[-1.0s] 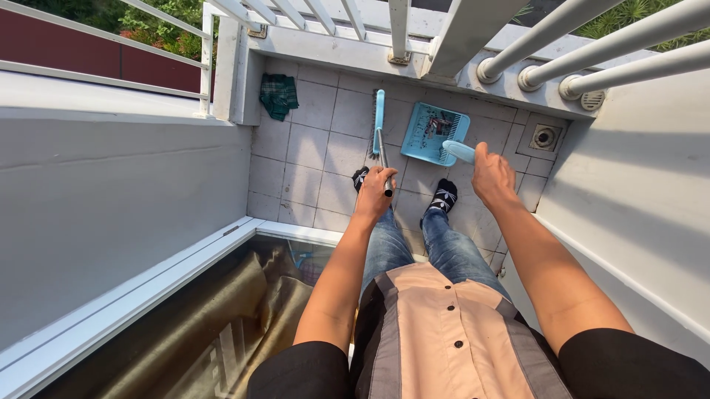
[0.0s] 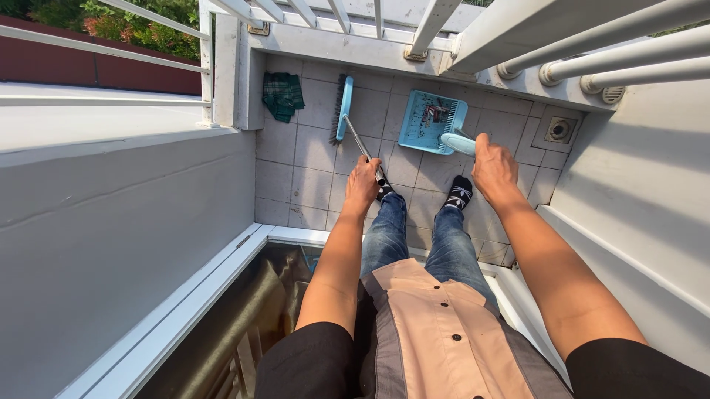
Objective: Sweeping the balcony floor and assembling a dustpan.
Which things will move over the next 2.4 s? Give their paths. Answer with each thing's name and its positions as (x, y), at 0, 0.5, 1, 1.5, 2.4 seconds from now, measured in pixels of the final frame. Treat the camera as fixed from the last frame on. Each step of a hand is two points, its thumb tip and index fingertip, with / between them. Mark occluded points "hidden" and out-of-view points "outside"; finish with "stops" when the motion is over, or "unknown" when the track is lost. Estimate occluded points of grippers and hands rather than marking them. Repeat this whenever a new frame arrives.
blue broom with metal handle: (343, 111) (349, 103) (354, 104) (365, 105) (393, 123)
blue long-handled dustpan: (433, 122) (417, 115) (412, 114) (412, 114) (420, 124)
left hand: (375, 172)/(379, 161) (381, 167)/(380, 159) (383, 171)/(384, 163) (391, 178)/(392, 169) (398, 175)/(399, 167)
right hand: (479, 160)/(484, 149) (463, 151)/(464, 145) (455, 155)/(457, 150) (459, 152)/(459, 143) (464, 153)/(465, 143)

